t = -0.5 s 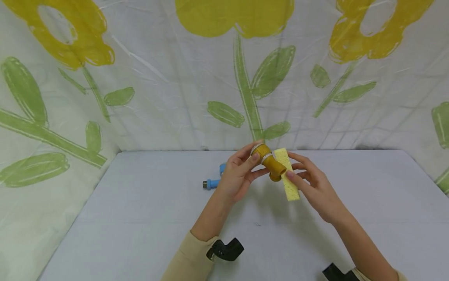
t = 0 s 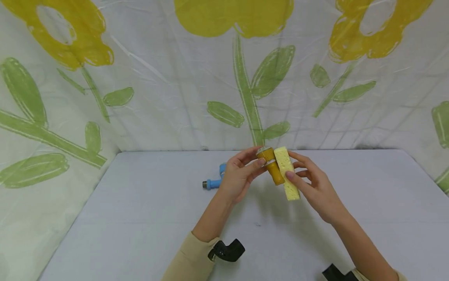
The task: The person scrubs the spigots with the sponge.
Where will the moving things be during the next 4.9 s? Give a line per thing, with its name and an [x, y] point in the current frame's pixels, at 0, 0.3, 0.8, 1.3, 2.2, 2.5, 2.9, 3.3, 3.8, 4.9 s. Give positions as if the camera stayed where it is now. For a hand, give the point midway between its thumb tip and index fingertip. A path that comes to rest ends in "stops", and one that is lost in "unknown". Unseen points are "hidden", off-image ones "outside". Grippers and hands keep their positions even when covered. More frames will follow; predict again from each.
yellow spigot: [273, 167] [275, 169] [273, 170] [276, 174] [280, 178] [286, 183] [284, 181] [284, 178] [284, 179] [282, 181]
yellow sponge: [287, 173] [288, 172] [287, 169] [291, 166] [297, 162] [304, 159] stops
left hand: [261, 154] [263, 157] [267, 158] [271, 160] [277, 164] [281, 166] [279, 164] [279, 165] [276, 168] [276, 170]
right hand: [283, 163] [285, 161] [286, 162] [290, 160] [298, 155] [304, 151] [307, 151] [308, 152] [309, 151] [312, 150]

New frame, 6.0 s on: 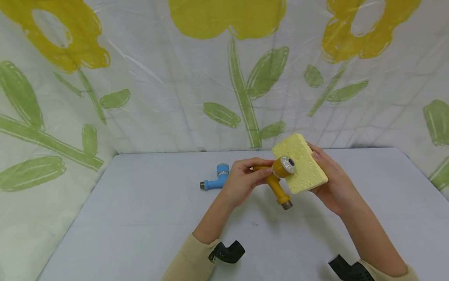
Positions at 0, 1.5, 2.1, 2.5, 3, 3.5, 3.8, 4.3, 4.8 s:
yellow sponge: [301, 163] [309, 187] [308, 188] [307, 187] [306, 184] [307, 185] [306, 179] [306, 176] [305, 174]
right hand: [304, 150] [301, 172] [297, 176] [298, 177] [295, 178] [295, 186] stops

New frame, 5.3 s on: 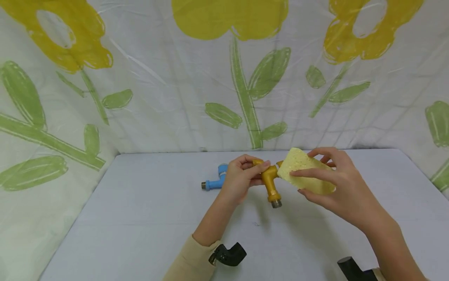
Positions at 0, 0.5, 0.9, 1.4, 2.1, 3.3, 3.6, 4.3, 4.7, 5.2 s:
right hand: [293, 184] [296, 187] [304, 179] [303, 163] [292, 171] [299, 161] [294, 170] [298, 172] [299, 165] [297, 172]

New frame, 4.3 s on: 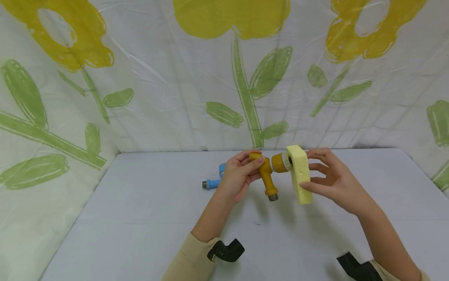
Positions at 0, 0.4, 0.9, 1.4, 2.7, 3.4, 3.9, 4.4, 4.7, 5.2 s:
yellow sponge: [300, 173] [306, 172] [301, 173] [301, 173] [307, 171] [312, 172] [320, 172] [326, 170] stops
left hand: [260, 157] [264, 160] [263, 159] [263, 158] [263, 159] [261, 154] [261, 158] [268, 159] [269, 157] [275, 165]
right hand: [299, 172] [300, 164] [298, 171] [299, 171] [307, 165] [310, 166] [318, 166] [324, 164] stops

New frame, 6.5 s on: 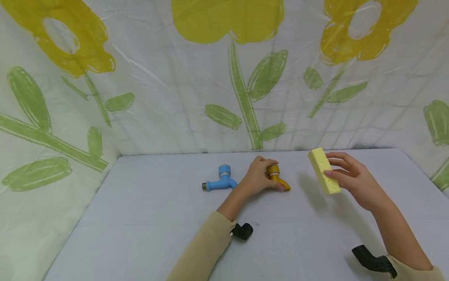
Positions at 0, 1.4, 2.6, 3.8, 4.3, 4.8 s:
blue spigot: [223, 181] [223, 181] [223, 180] [231, 172] [241, 170] [247, 172]
yellow sponge: [323, 171] [321, 169] [310, 161] [305, 166] [298, 166] [279, 177]
left hand: [279, 175] [221, 171] [217, 183] [220, 178] [227, 177] [232, 178]
right hand: [323, 164] [319, 161] [308, 153] [301, 158] [294, 160] [274, 171]

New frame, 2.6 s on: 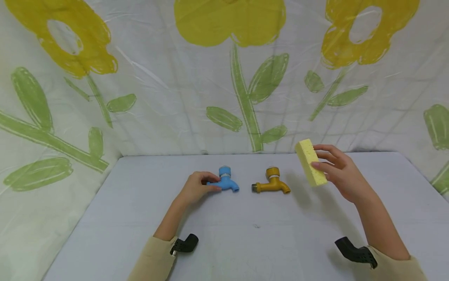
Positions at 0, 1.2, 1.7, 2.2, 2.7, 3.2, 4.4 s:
blue spigot: [224, 182] [232, 173] [241, 171] [246, 172] [249, 174] [248, 173] [253, 172]
yellow sponge: [311, 163] [305, 168] [299, 169] [279, 179] [278, 182] [276, 180] [280, 172]
left hand: [218, 185] [220, 180] [228, 179] [232, 180] [235, 181] [236, 179] [243, 182]
right hand: [309, 156] [302, 160] [295, 162] [274, 173] [269, 178] [267, 181] [270, 175]

